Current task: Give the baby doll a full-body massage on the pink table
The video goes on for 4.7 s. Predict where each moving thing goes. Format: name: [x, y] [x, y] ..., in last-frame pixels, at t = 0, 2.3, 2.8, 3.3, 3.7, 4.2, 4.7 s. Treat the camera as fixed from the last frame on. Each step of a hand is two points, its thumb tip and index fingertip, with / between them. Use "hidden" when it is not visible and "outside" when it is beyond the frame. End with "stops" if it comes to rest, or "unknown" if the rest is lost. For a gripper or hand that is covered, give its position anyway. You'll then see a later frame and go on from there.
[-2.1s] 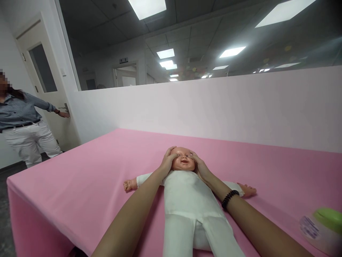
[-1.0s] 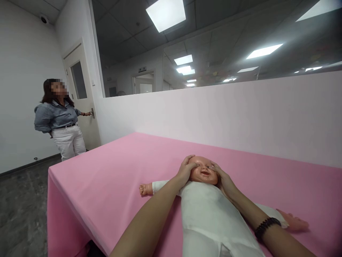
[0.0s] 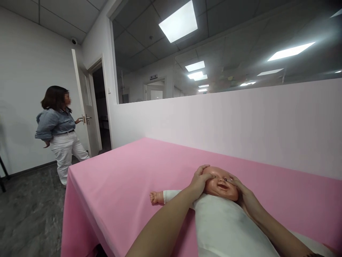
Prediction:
left hand: [214, 177]/[211, 167] [218, 175]/[211, 167] [218, 175]/[210, 167] [214, 173]/[209, 166] [224, 183]/[210, 166] [228, 190]/[210, 164] [227, 194]/[211, 164]

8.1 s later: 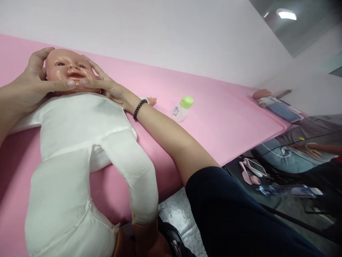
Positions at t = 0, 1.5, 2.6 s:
right hand: [81, 78]/[76, 56] [86, 77]/[75, 62] [87, 73]/[71, 54]

